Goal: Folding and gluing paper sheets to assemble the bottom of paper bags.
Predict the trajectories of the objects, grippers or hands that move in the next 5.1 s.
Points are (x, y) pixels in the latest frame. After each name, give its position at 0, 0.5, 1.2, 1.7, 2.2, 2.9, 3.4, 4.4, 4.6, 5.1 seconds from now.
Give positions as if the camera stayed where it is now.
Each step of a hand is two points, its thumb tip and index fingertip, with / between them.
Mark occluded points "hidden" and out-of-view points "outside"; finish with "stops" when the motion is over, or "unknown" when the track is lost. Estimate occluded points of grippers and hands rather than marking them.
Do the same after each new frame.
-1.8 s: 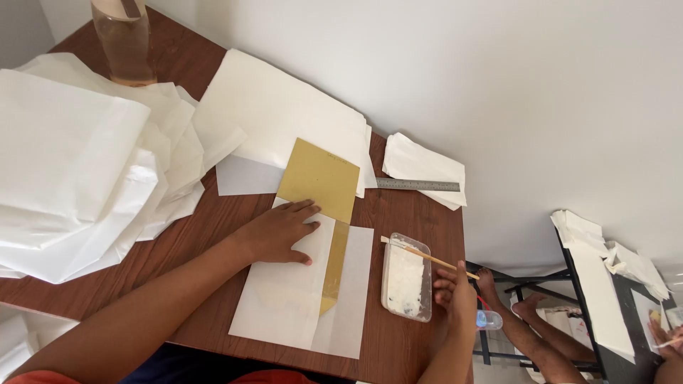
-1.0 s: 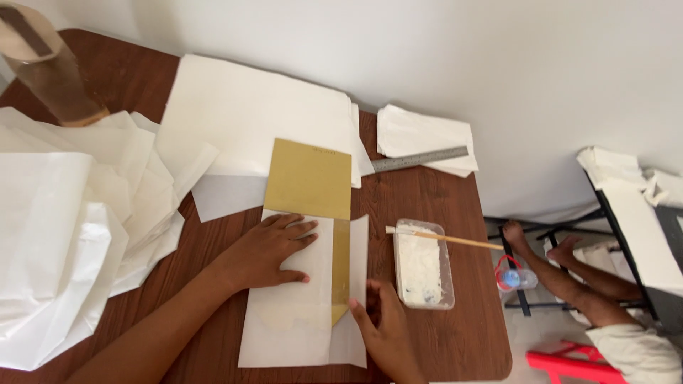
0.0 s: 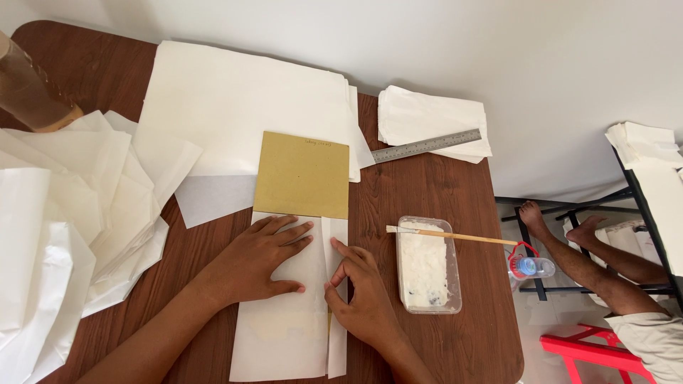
left hand: (304, 289)/(311, 238) (303, 289)/(310, 237) (304, 290)/(308, 238) (304, 293)/(309, 238) (304, 291)/(308, 238) (306, 297)/(320, 234) (307, 323)/(320, 234) stops
right hand: (329, 287)/(337, 289) (329, 292)/(339, 292) (324, 288)/(335, 288) (324, 280)/(333, 279) (347, 281)/(340, 255) (327, 369)/(339, 368) (323, 364)/(326, 369) (324, 367)/(334, 368) (332, 298)/(329, 287) (311, 275)/(312, 237)

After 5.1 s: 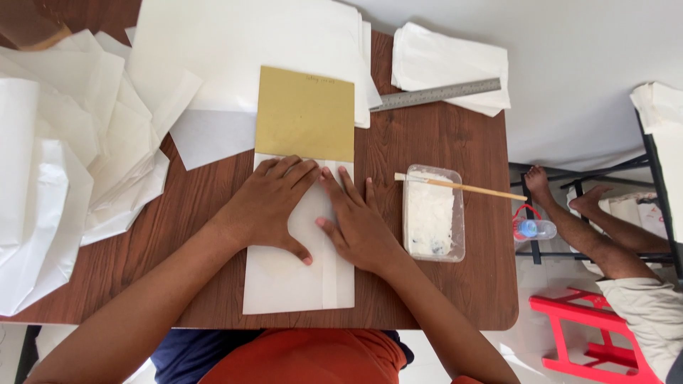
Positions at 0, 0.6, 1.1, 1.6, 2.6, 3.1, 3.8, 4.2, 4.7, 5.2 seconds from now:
white paper bag sheet: (302, 231) (302, 232) (306, 236) (303, 238) (291, 257) (300, 242) (302, 231) (302, 226) stops
left hand: (315, 268)/(318, 175) (310, 265)/(322, 171) (298, 325)/(320, 252) (253, 305)/(286, 264) (293, 285)/(297, 245) (293, 243)/(281, 251) (306, 216)/(300, 219) (300, 213)/(301, 217) (292, 212)/(295, 211) (292, 216)/(300, 212)
right hand: (317, 217)/(319, 180) outside/(318, 314) (376, 303)/(369, 279) (369, 296)/(363, 284) (332, 273)/(327, 273) (327, 250)/(323, 246) (317, 222)/(316, 228) (316, 222)/(314, 223) (313, 219)/(317, 224) (312, 221)/(320, 222)

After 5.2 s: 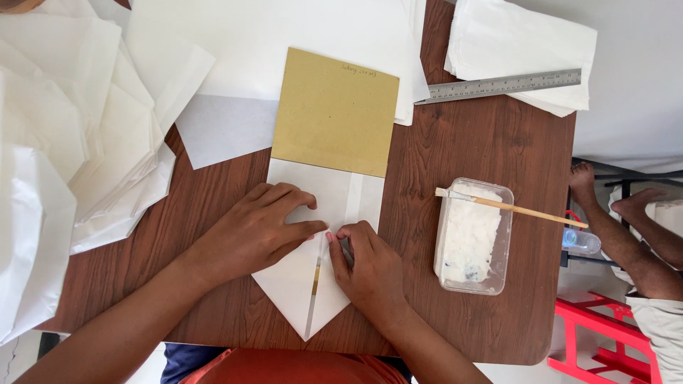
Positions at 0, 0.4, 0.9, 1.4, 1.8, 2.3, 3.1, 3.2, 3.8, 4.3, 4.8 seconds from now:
wooden glue brush: (511, 208) (511, 208) (511, 208) (511, 208) (511, 208) (515, 206) (616, 287) (593, 278) (600, 270) (598, 256) (591, 235)
left hand: (310, 232)/(320, 228) (304, 240)/(322, 231) (302, 241)/(320, 229) (302, 241)/(322, 230) (306, 254)/(325, 223) (311, 261)/(333, 222) (300, 250)/(320, 221) (298, 249)/(321, 221) (304, 249)/(325, 219) (307, 249)/(325, 226) (305, 256)/(318, 222)
right hand: (332, 237)/(341, 238) (336, 261)/(333, 254) (305, 322)/(302, 271) outside/(283, 344) (526, 284)/(509, 275) (549, 195)/(520, 200) (614, 285)/(583, 263) (588, 271)/(565, 256) (605, 266)/(571, 254) (617, 257)/(577, 245) (638, 236)/(609, 233)

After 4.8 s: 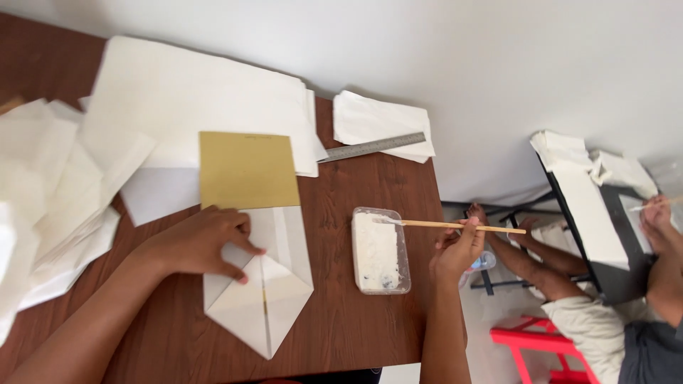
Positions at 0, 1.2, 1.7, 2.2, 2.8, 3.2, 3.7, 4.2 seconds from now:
wooden glue brush: (449, 225) (298, 278) (297, 275) (300, 279) (305, 268) (321, 254) (329, 257) (347, 257)
right hand: (477, 221)/(462, 224) (321, 297)/(340, 305) (318, 294)/(323, 298) (328, 303)/(332, 301) (328, 285)/(326, 288) (353, 272)/(348, 274) (344, 267)/(337, 272) (356, 266)/(350, 275)

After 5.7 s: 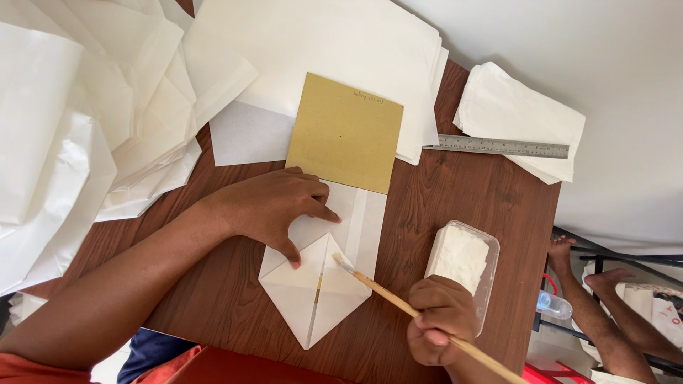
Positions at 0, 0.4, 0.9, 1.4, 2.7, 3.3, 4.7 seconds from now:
wooden glue brush: (429, 321) (441, 328) (460, 333) (449, 315) (505, 236) (480, 234) (489, 235)
left hand: (296, 271)/(337, 222) (296, 271)/(337, 222) (296, 270)/(337, 223) (295, 270)/(337, 223) (297, 270)/(329, 229) (298, 270)/(330, 242) (288, 253)/(279, 257)
right hand: (440, 335)/(422, 323) (446, 333)/(427, 323) (462, 337)/(443, 325) (451, 318)/(441, 306) (528, 220)/(533, 227) (502, 237)/(504, 249) (343, 272)/(344, 263)

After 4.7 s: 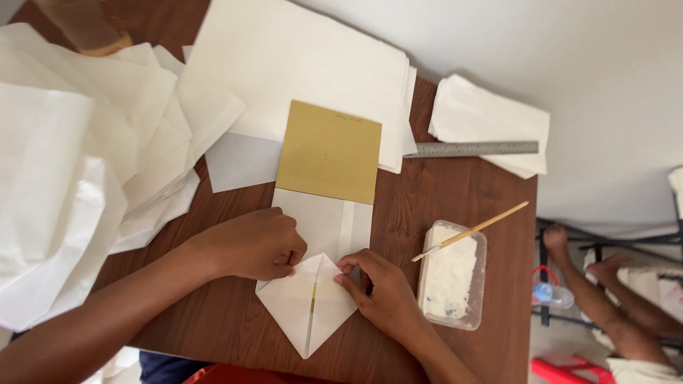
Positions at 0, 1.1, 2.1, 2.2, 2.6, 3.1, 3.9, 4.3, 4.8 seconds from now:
left hand: (286, 266)/(278, 271) (283, 263)/(280, 274) (283, 262)/(276, 274) (283, 264)/(274, 274) (282, 268)/(273, 273) (287, 266)/(270, 273) (283, 271)/(290, 276) (280, 264)/(285, 275) (297, 281)/(277, 274)
right hand: (340, 278)/(339, 269) (341, 270)/(339, 266) (347, 272)/(342, 269) (349, 271)/(341, 267) (335, 281)/(341, 268) (343, 274)/(338, 270) (324, 285)/(326, 282) (323, 299)/(320, 295) (321, 296)/(321, 298)

